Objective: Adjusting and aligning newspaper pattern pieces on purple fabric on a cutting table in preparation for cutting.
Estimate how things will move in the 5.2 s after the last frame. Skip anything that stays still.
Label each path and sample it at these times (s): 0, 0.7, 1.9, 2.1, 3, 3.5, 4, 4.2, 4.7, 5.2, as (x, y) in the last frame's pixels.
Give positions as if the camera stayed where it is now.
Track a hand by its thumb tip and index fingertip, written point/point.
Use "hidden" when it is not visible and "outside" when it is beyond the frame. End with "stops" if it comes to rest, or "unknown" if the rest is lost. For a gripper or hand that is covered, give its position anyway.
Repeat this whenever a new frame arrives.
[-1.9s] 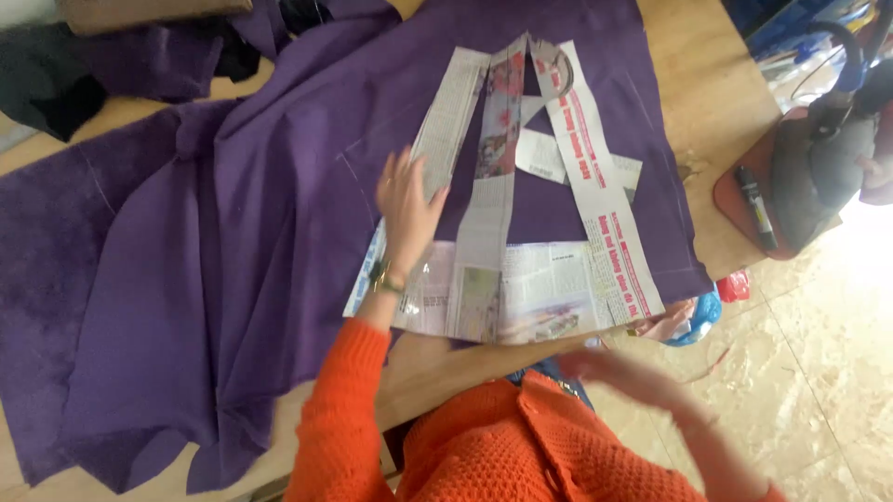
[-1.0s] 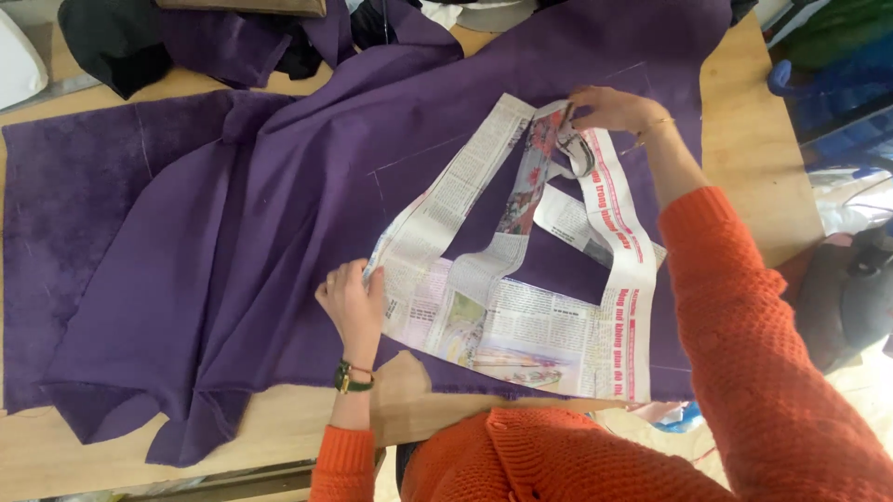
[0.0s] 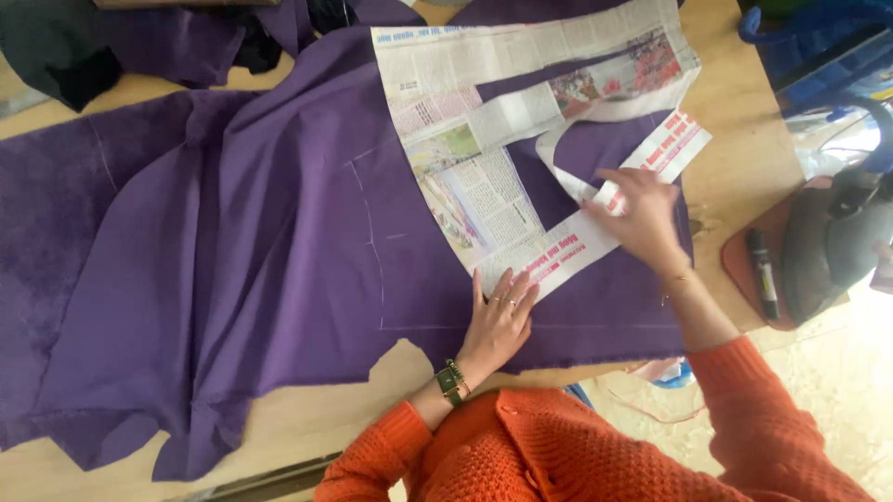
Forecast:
newspaper pattern with slashed strips: (523, 132) (522, 161) (523, 175) (523, 172) (523, 177) (534, 187) (511, 198) (508, 198) (515, 202) (515, 204)
left hand: (534, 322)/(537, 287) (499, 328)/(502, 321) (460, 312)/(450, 295) (454, 290)/(445, 267) (412, 214)/(386, 195) (421, 246)/(402, 229) (385, 249)/(374, 231) (379, 244)/(367, 228) (381, 237)/(367, 225) (353, 297)/(342, 285)
right hand: (599, 193)/(613, 162) (563, 160)/(561, 168) (699, 209)/(715, 196) (709, 223)/(721, 208) (682, 229)/(698, 208) (611, 298)/(599, 263) (562, 303)/(559, 292) (554, 314)/(549, 303) stops

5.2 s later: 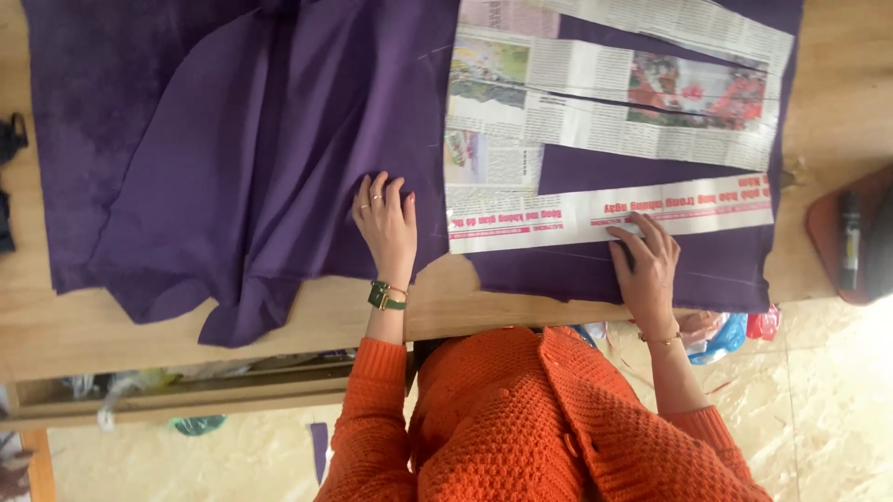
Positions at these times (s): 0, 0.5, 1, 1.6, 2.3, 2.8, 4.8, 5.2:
newspaper pattern with slashed strips: (600, 119) (595, 113) (601, 114) (601, 114) (601, 114) (612, 111) outside outside
left hand: (409, 197)/(401, 183) (396, 216)/(382, 198) (397, 216)/(381, 198) (476, 223)/(461, 185) (467, 220)/(453, 182) (468, 131)/(443, 111) outside (382, 40)/(365, 21)
right hand: (612, 244)/(609, 231) (603, 229)/(610, 209) (602, 227)/(610, 208) (603, 226)/(625, 201) (611, 223)/(630, 203) (756, 137)/(779, 122) outside outside

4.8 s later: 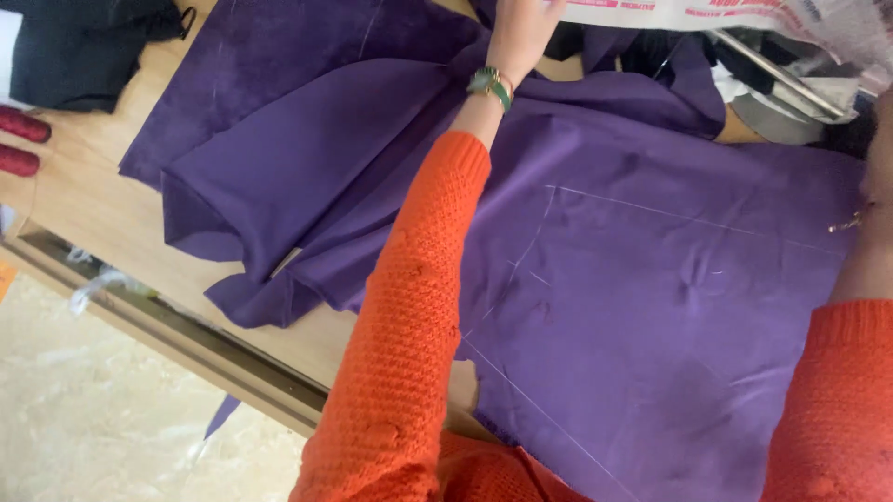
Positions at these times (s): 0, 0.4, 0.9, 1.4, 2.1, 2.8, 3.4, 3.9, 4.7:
newspaper pattern with slashed strips: (726, 14) (611, 97) stops
large purple fabric: (509, 223) (509, 223) (509, 223) (509, 223) (502, 249) (534, 229) (539, 218) (524, 243) (478, 241)
left hand: (549, 34)/(551, 14) (521, 154)/(517, 133) (469, 308)/(463, 269) (459, 359)/(479, 330) (436, 325)/(445, 332) (532, 195)/(538, 195) (551, 173)/(550, 172) (485, 274)/(488, 273) (549, 300)/(559, 254)
right hand: (853, 117)/(859, 146) (752, 210)/(770, 183) (660, 430)/(698, 416) outside outside outside (860, 320)/(878, 316) outside (662, 459)/(703, 439)

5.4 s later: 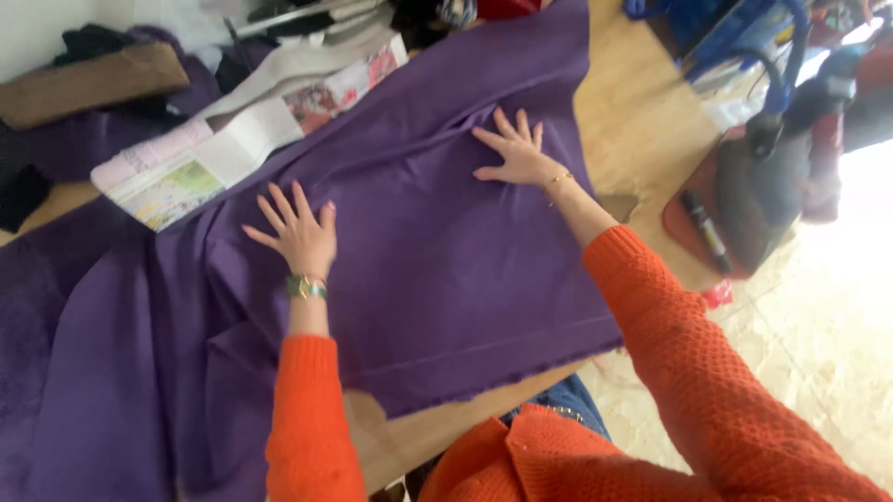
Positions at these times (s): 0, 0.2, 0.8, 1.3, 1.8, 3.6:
large purple fabric: (328, 279) (336, 259) (350, 240) (350, 240) (350, 240) (299, 280)
large black tailor's scissors: hidden hidden outside hidden hidden (764, 291)
left hand: (344, 203)/(306, 178) (450, 185)/(417, 154) (541, 162)/(509, 122) (541, 170)/(510, 125) (542, 168)/(512, 129) (550, 285)/(539, 244)
right hand: (479, 169)/(476, 120) (524, 69)/(519, 44) outside outside outside (720, 291)/(722, 275)

